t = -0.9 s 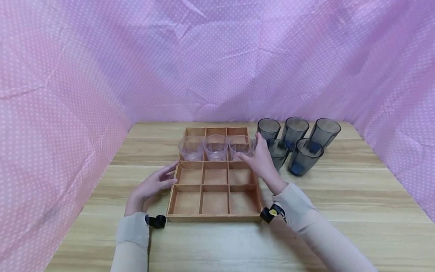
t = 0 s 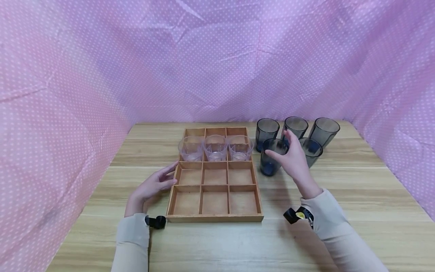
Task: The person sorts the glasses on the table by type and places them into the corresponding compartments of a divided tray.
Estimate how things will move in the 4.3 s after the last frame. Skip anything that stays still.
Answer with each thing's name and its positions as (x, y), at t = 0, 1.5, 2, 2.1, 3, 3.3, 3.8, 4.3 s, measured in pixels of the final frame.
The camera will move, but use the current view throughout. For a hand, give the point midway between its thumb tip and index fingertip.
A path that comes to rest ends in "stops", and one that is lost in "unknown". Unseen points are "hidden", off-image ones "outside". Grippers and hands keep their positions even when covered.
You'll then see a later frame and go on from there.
dark smoky glass: (273, 157) (274, 159) (274, 159) (274, 159) (257, 155) (241, 159) (214, 161) (197, 161)
right hand: (277, 140) (278, 153) (279, 154) (279, 154) (259, 148) (242, 152) (213, 154) (195, 155)

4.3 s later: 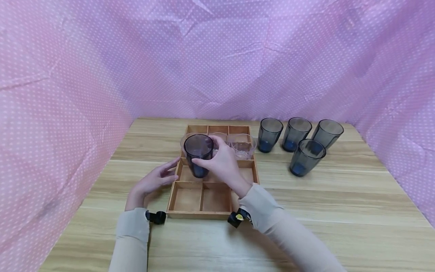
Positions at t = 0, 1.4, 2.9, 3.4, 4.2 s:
dark smoky glass: (199, 155) (191, 162) stops
right hand: (197, 148) (189, 158) (193, 158) (206, 159) (245, 151)

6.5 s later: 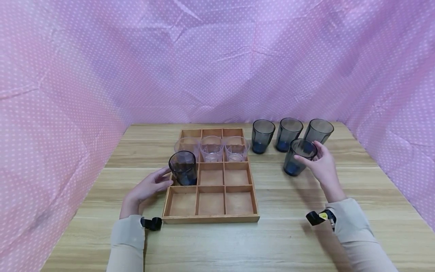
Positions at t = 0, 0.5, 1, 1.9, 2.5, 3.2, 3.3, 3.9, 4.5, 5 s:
dark smoky glass: (300, 157) (300, 157) (296, 157) (268, 152) (236, 155) (215, 158) (215, 159) (214, 163) (213, 166) (212, 167)
right hand: (306, 148) (302, 151) (299, 150) (269, 144) (236, 147) (213, 150) (213, 151) (212, 156) (210, 161) (210, 162)

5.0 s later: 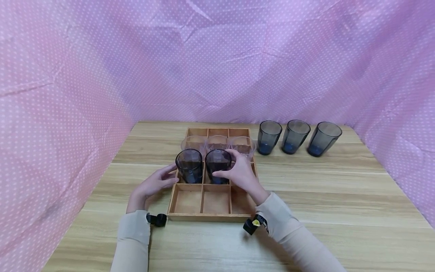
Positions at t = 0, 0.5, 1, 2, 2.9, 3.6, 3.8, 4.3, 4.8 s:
dark smoky glass: (268, 138) (268, 138) (268, 138) (268, 138) (269, 138) (269, 138) (270, 140) (276, 145) (279, 150)
right hand: (217, 162) (219, 162) (235, 157) (270, 146) (275, 132) (271, 131) (272, 133) (281, 138) (283, 144)

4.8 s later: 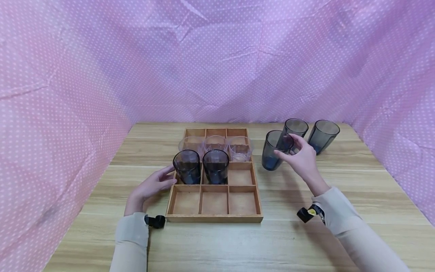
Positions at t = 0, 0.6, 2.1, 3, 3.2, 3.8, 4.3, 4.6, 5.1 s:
dark smoky glass: (275, 150) (265, 153) (247, 161) (243, 165) stops
right hand: (280, 143) (270, 146) (251, 156) (247, 161) (247, 161) (251, 159) (284, 141) (299, 136) (303, 131)

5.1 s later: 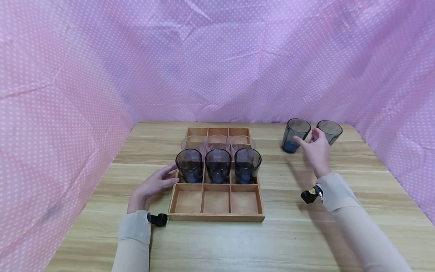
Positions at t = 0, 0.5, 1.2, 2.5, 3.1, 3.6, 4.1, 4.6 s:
dark smoky glass: (296, 135) (295, 135) (295, 137) (294, 163) (280, 171) (251, 178) (215, 183) (188, 185)
right hand: (305, 131) (302, 127) (298, 129) (298, 157) (282, 165) (252, 171) (214, 176) (187, 179)

